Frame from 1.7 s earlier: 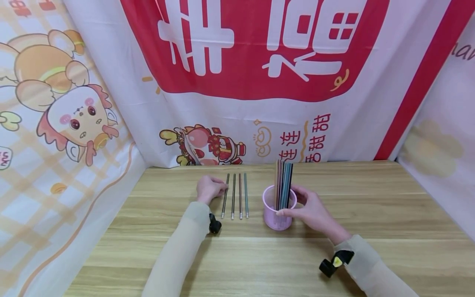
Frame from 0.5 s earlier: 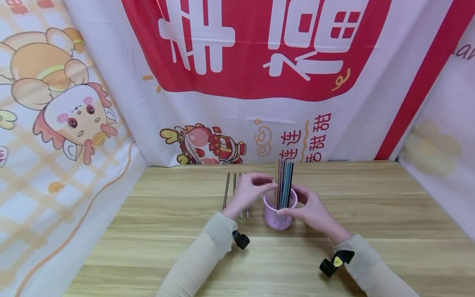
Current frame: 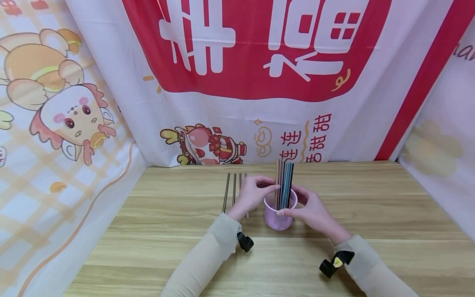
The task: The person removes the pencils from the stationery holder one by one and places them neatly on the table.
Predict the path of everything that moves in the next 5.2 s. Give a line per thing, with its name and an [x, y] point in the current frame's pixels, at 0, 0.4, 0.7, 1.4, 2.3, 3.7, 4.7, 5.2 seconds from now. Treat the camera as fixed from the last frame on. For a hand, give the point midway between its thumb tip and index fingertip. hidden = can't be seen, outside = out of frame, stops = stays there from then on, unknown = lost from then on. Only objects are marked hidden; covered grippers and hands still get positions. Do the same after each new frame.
yellow pencil: [277, 184] [276, 183] [275, 180] [264, 167] [235, 159] [218, 180] [218, 193] [218, 194]
left hand: [274, 184] [274, 182] [271, 177] [259, 161] [231, 152] [216, 168] [218, 182] [217, 185]

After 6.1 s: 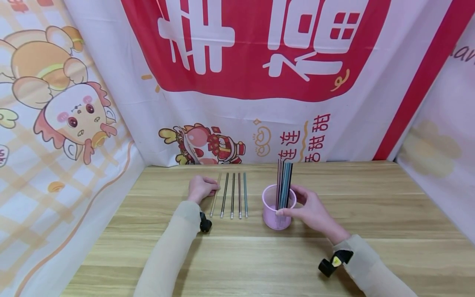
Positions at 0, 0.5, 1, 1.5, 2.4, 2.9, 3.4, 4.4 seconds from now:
red striped pencil: [278, 183] [278, 183] [278, 183] [278, 183] [278, 183] [278, 184] [279, 183] [269, 174]
left hand: [215, 185] [213, 176] [229, 166] [254, 171] [274, 180] [275, 180] [275, 179] [266, 165]

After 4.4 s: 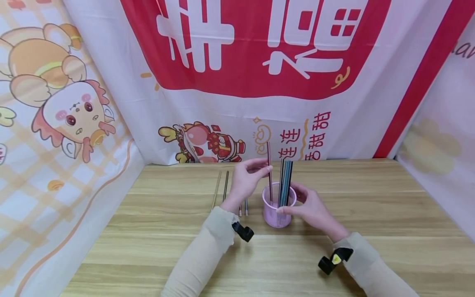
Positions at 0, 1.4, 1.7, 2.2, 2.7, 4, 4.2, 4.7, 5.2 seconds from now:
red striped pencil: [269, 172] [231, 162] [222, 163] [213, 165] [208, 172] [207, 193] stops
left hand: [267, 163] [227, 153] [220, 156] [212, 157] [207, 162] [208, 182] [208, 182] [208, 182] [208, 171]

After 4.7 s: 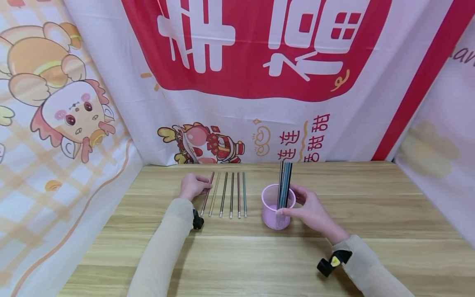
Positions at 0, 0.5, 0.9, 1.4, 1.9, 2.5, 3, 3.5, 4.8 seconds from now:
black striped pencil: [281, 184] [281, 184] [281, 184] [281, 184] [281, 184] [281, 184] [278, 181] [270, 174] [232, 161]
left hand: [207, 183] [207, 172] [228, 166] [262, 174] [275, 177] [278, 180] [275, 175] [267, 165] [227, 154]

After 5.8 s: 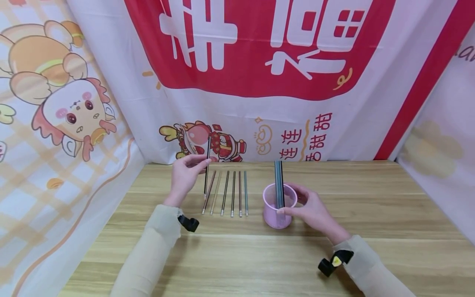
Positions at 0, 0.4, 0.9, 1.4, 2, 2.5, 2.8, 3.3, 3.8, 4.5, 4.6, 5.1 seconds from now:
black striped pencil: [207, 167] [201, 169] [202, 186] [199, 192] stops
left hand: [205, 157] [200, 158] [202, 175] [200, 183] [201, 182] [200, 180] [198, 168] [216, 158] [244, 169] [268, 182] [270, 182] [274, 182]

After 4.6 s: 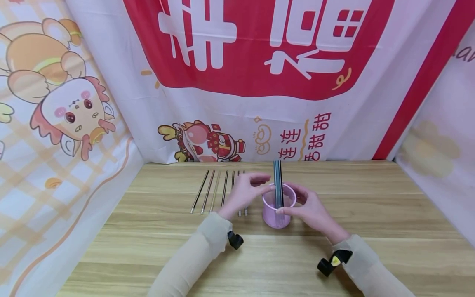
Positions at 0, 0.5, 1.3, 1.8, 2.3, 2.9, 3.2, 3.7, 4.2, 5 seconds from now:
teal striped pencil: [276, 184] [276, 184] [274, 182] [271, 178] [269, 170] [256, 159] [245, 155] [225, 160] [210, 164] [195, 162]
left hand: [268, 181] [273, 182] [272, 178] [268, 170] [265, 163] [251, 150] [240, 147] [220, 150] [206, 155] [192, 151]

